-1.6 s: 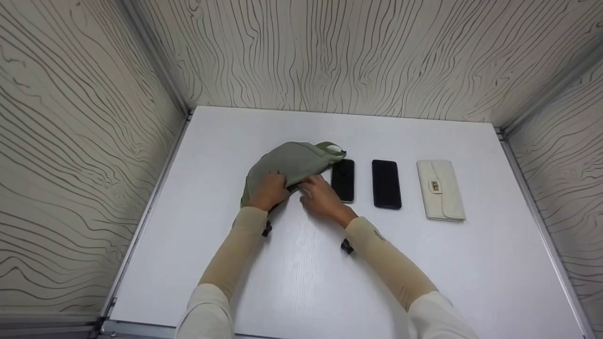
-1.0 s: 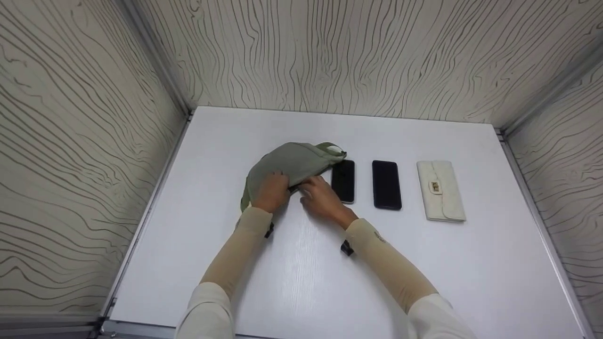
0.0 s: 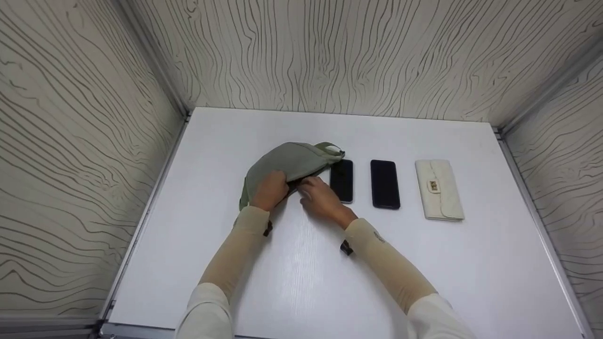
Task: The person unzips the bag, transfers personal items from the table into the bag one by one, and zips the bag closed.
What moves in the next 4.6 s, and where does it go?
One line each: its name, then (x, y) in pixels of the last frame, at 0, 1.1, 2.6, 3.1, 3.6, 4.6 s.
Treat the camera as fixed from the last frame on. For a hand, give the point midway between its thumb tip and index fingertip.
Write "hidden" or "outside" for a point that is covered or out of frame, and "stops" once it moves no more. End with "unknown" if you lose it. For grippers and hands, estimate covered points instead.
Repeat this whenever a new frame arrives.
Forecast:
left hand: (291, 195) (284, 177) (278, 164) (277, 170) (281, 172) (281, 173)
right hand: (307, 202) (307, 201) (308, 201) (308, 199) (308, 199) (316, 188)

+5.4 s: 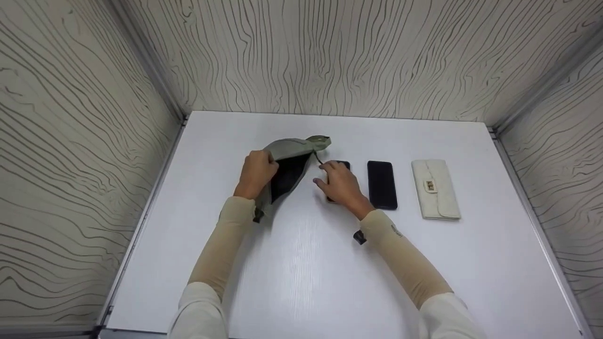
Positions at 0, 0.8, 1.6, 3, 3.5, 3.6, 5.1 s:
right hand: (324, 181) (340, 176) (349, 177) (348, 182) (349, 182) (349, 182) (344, 179)

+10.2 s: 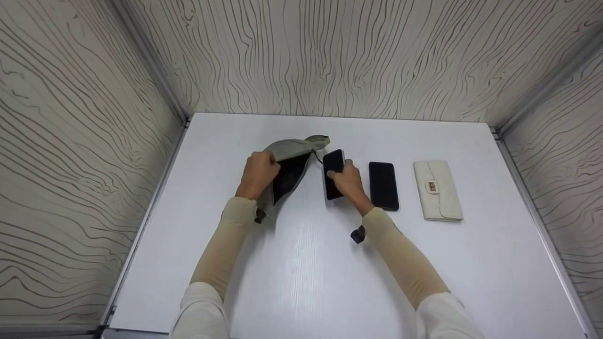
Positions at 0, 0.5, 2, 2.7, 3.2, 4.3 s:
black smartphone with silver edge: (334, 174) (331, 173) (322, 173) (317, 174) (314, 172) (308, 170)
right hand: (342, 175) (339, 176) (330, 176) (323, 177) (321, 175) (316, 173)

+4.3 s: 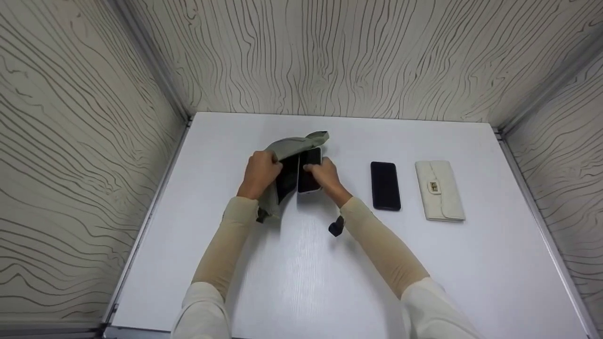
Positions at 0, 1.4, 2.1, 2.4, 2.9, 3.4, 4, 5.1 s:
black smartphone with silver edge: (310, 169) (303, 169) (299, 170) (297, 170) (295, 170) (293, 171) (292, 172) (289, 173)
right hand: (318, 173) (311, 172) (307, 174) (306, 173) (305, 174) (303, 175) stops

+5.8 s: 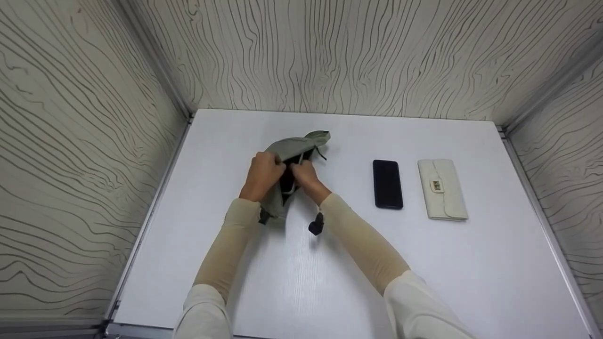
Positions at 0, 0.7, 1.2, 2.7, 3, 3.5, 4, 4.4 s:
right hand: (300, 175) (300, 174) (297, 179) (297, 182) (297, 184) (301, 186) stops

